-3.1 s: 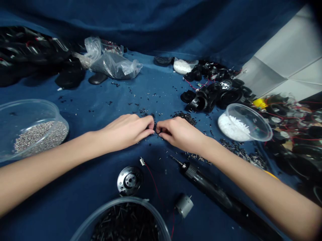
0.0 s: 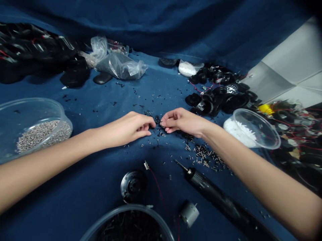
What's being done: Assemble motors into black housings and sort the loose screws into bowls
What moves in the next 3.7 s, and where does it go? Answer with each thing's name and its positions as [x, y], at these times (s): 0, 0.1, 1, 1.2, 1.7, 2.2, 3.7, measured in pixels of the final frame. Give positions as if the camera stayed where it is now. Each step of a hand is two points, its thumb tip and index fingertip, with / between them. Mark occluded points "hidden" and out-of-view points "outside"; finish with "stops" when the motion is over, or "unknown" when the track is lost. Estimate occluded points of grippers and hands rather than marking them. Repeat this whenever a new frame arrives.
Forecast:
left hand: [151, 132]/[154, 132] [153, 132]/[156, 133] [156, 128]/[151, 134] [152, 153]/[142, 159] [146, 163]/[143, 164] [148, 134]/[142, 133] [149, 170]/[144, 178]
right hand: [161, 125]/[162, 126] [162, 125]/[163, 126] [172, 166]/[164, 168] [169, 146]/[164, 141] [163, 143]/[157, 141] [163, 141]/[160, 144] [162, 129]/[159, 133]

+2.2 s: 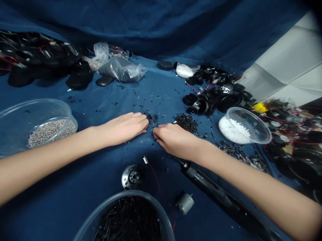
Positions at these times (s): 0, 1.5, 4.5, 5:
left hand: [147, 131]/[141, 130] [147, 160]/[143, 168] unknown
right hand: [161, 138]/[158, 141] [159, 126]/[157, 130] [124, 137]/[134, 135] outside

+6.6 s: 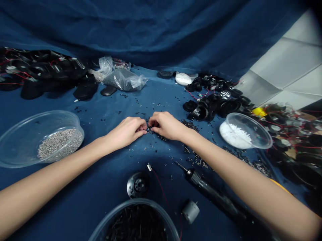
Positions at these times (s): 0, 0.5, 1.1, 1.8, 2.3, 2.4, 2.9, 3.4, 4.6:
small bunch of black screws: hidden hidden hidden hidden hidden [156, 123] [167, 131] hidden hidden
left hand: [147, 131]/[145, 132] [142, 126]/[142, 127] [143, 128]/[145, 130] [143, 122]/[142, 126] [151, 157]/[151, 163] [148, 132]/[150, 133] [152, 126]/[153, 128] [150, 123]/[151, 126] [140, 161]/[140, 162]
right hand: [154, 129]/[150, 129] [153, 123]/[153, 126] [154, 131]/[156, 133] [163, 129]/[161, 126] [157, 127]/[154, 128] [156, 127]/[155, 126] [169, 131]/[168, 128] outside [150, 162]/[154, 161]

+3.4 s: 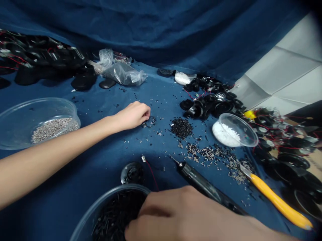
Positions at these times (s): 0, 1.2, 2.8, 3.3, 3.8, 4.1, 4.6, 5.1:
left hand: [147, 118]/[148, 120] [135, 150]/[135, 151] [127, 125]/[129, 121] [128, 122]/[127, 124] [138, 125]/[139, 125] [144, 125]/[141, 128] [142, 120]/[142, 120] [146, 117]/[146, 121]
right hand: outside [144, 153]/[148, 153] outside [149, 125]/[148, 126] [153, 120]/[152, 123] [156, 119]/[156, 123] [154, 126]/[153, 126] [153, 124]/[154, 126]

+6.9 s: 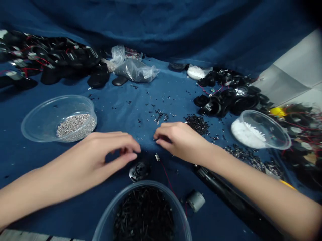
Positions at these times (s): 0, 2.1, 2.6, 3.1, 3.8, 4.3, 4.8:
left hand: [139, 154]/[139, 154] [143, 129]/[137, 135] [141, 127]/[141, 128] [129, 100]/[132, 101] [147, 104]/[148, 103] [143, 105]/[143, 108] [138, 107]/[139, 107]
right hand: [162, 138]/[159, 140] [159, 156]/[163, 160] [151, 113]/[153, 110] [150, 110]/[146, 111] [154, 104]/[151, 104] [147, 101]/[150, 103] [143, 104]/[147, 101]

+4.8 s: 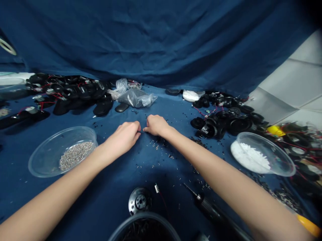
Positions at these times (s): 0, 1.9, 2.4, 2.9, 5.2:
right hand: [143, 128]/[148, 125] [171, 167]/[167, 172] [169, 139]/[164, 138] [167, 138]/[165, 139] [166, 135]/[164, 138]

